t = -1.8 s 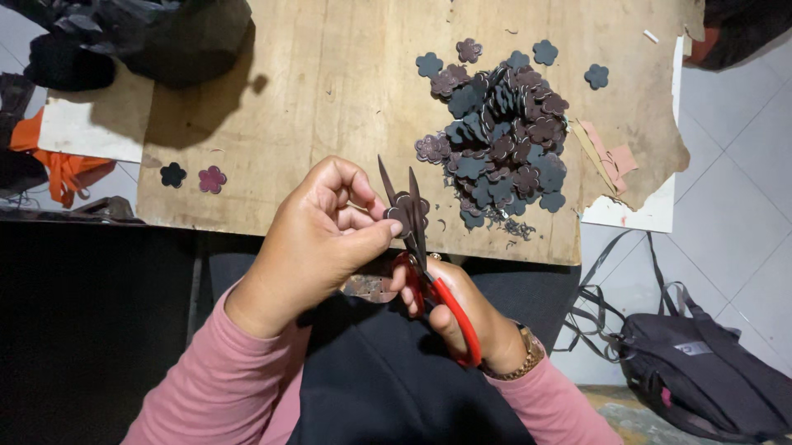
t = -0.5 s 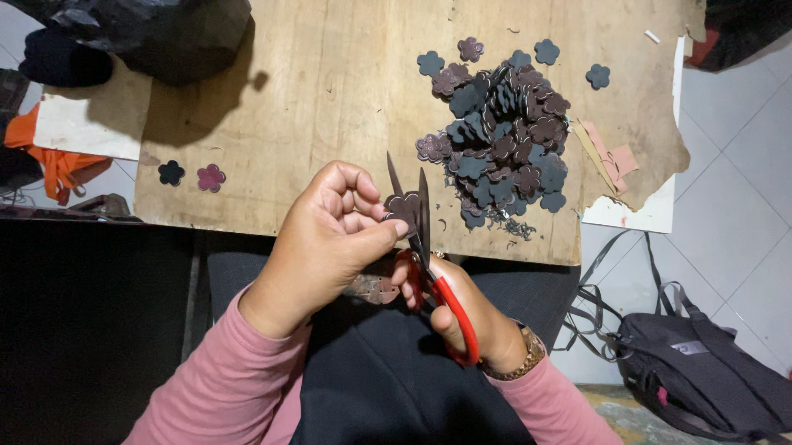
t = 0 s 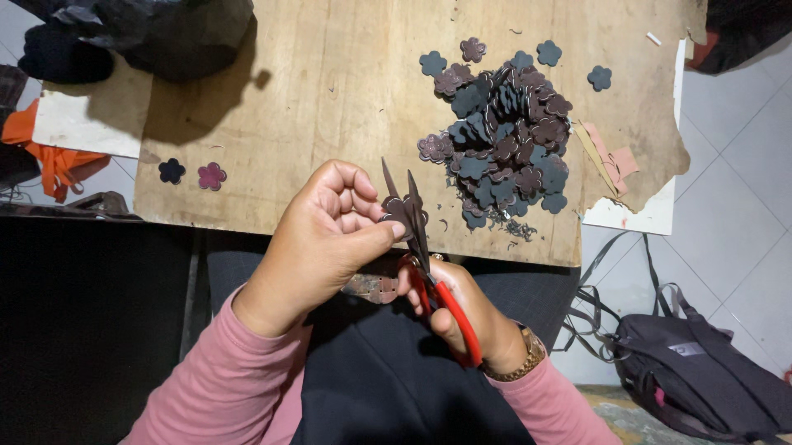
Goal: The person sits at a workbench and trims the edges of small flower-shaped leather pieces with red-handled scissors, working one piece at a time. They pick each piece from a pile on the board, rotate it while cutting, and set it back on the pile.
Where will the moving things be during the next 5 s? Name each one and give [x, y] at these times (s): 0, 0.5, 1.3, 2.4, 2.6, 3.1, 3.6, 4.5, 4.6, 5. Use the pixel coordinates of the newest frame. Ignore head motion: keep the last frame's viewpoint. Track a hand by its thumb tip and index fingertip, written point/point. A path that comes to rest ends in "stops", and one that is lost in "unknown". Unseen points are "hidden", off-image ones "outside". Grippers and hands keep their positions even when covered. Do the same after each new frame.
red-handled scissors: [423, 266] [424, 266] [443, 256] [443, 254] [442, 254] [440, 255] [441, 256] stops
dark brown leather flower: [402, 216] [409, 226] [431, 226] [431, 224] [427, 222] [423, 222] [430, 229] [439, 226] stops
left hand: [395, 227]/[374, 197] [403, 234]/[391, 213] [424, 230]/[419, 225] [423, 228]/[420, 228] [420, 226]/[415, 226] [416, 223]/[413, 221] [424, 224]/[421, 229] [425, 217]/[427, 229] [427, 217]/[430, 227] [430, 221]/[431, 230]
right hand: [449, 323]/[402, 291] [456, 331]/[394, 280] [478, 323]/[408, 273] [460, 312]/[414, 277] [460, 312]/[413, 278] [459, 311]/[414, 280] [469, 325]/[407, 282] [467, 326]/[404, 266] [462, 326]/[406, 266] [460, 316]/[409, 263]

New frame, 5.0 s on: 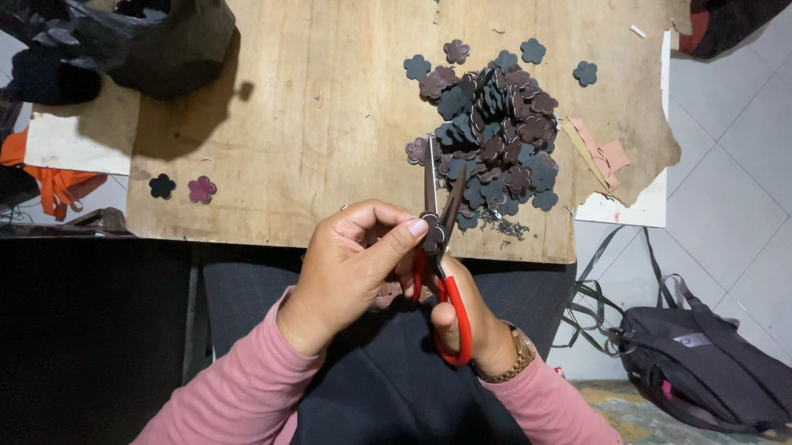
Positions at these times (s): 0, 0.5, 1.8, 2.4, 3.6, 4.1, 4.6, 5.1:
red-handled scissors: [436, 257] [447, 253] [412, 265] [410, 269] [407, 279] [409, 272] [432, 208] [423, 225]
dark brown leather flower: [429, 231] [421, 223] [396, 216] [402, 221] [397, 225] [397, 220] [413, 132] [401, 152]
left hand: [416, 226]/[418, 234] [409, 218]/[412, 216] [380, 218]/[381, 204] [387, 233]/[385, 218] [373, 233]/[353, 191] [372, 230]/[354, 193] [396, 147]/[381, 88] [376, 161]/[350, 90]
right hand: [448, 319]/[400, 268] [464, 314]/[410, 256] [429, 327]/[383, 259] [426, 321]/[381, 286] [436, 338]/[379, 292] [439, 327]/[387, 292] [446, 281]/[403, 207] [437, 305]/[394, 220]

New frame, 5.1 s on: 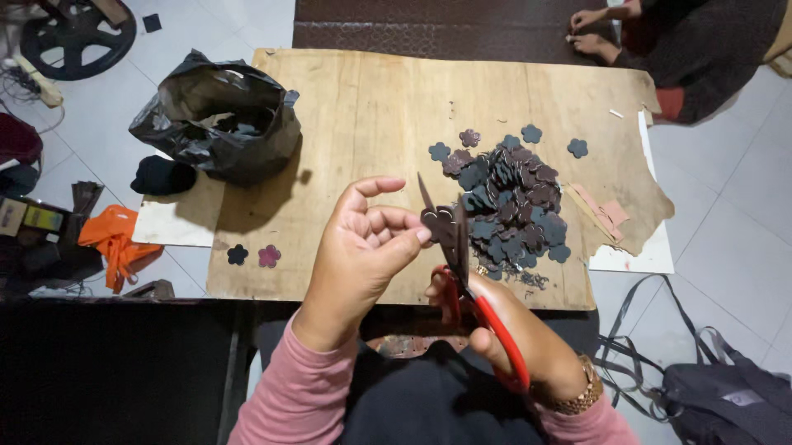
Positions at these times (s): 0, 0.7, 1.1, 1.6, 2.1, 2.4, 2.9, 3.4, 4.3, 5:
left hand: [421, 232]/[399, 181] [423, 242]/[395, 190] [421, 244]/[395, 195] [422, 244]/[396, 197] [426, 246]/[402, 202] [426, 245]/[404, 203] [432, 247]/[409, 203] [435, 245]/[412, 209] [432, 246]/[409, 209] [437, 244]/[432, 239]
right hand: [480, 340]/[433, 278] [469, 333]/[431, 294] [474, 332]/[429, 299] [481, 332]/[436, 308] [471, 332]/[427, 302] stops

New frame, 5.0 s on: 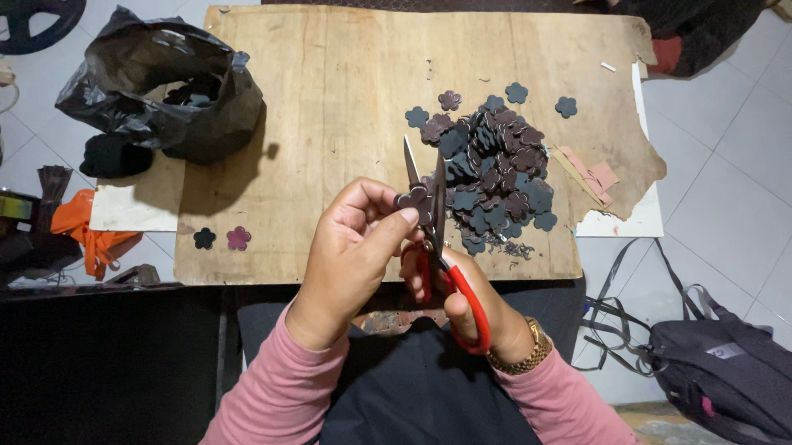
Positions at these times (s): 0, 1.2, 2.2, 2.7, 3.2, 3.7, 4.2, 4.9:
dark brown leather flower: [416, 204] [423, 215] [423, 217] [421, 225] [421, 222] [413, 223] [405, 224] [389, 205]
left hand: [409, 216]/[403, 210] [420, 224]/[415, 224] [417, 214]/[419, 213] [416, 223]/[416, 227] [418, 219]/[419, 223] [411, 219]/[413, 218] [403, 218]/[403, 217] [393, 215]/[394, 203]

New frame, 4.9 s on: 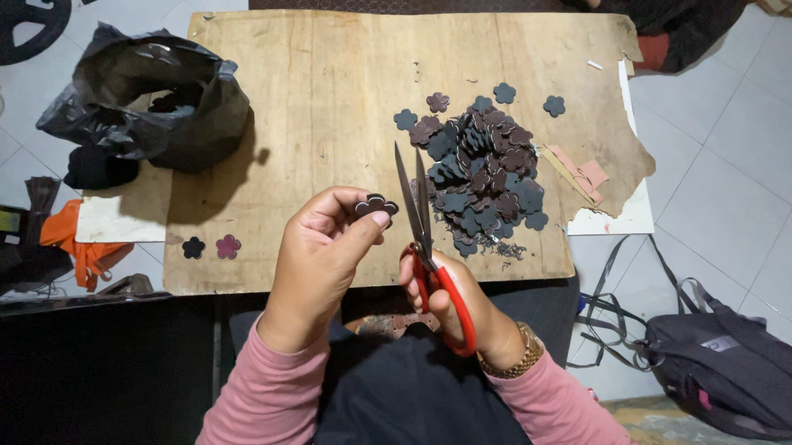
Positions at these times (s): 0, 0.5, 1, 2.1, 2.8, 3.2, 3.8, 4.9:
red-handled scissors: [426, 253] [419, 255] [417, 261] [420, 259] [417, 264] [416, 268] [423, 270] [435, 252]
dark brown leather flower: [376, 209] [375, 205] [386, 210] [395, 212] [388, 215] [386, 217] [394, 225] [388, 196]
left hand: [380, 219]/[382, 207] [376, 211]/[387, 190] [383, 218]/[363, 181] [393, 218]/[370, 194] [386, 223]/[361, 189] [382, 227]/[359, 188] [395, 234]/[373, 195] [384, 207]/[374, 202]
right hand: [442, 302]/[404, 281] [442, 309]/[394, 276] [430, 315]/[393, 276] [432, 315]/[393, 251] [436, 316]/[406, 289] [437, 319]/[409, 296] [442, 325]/[400, 281] [447, 301]/[403, 261]

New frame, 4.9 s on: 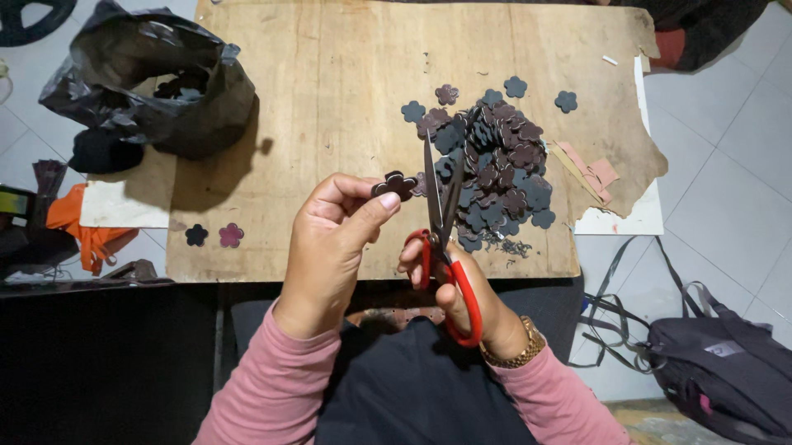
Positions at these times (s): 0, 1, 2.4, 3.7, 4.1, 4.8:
red-handled scissors: [441, 246] [423, 254] [423, 260] [425, 265] [425, 263] [429, 257]
dark brown leather flower: [395, 188] [391, 198] [391, 215] [394, 215] [394, 215] [386, 206]
left hand: [390, 199]/[380, 193] [385, 208]/[380, 198] [390, 222]/[380, 216] [395, 227]/[384, 202] [395, 223]/[388, 207] [379, 211]/[380, 183]
right hand: [451, 296]/[408, 254] [432, 310]/[393, 260] [440, 308]/[401, 281] [444, 320]/[404, 285] [445, 316]/[403, 283] [453, 307]/[399, 275]

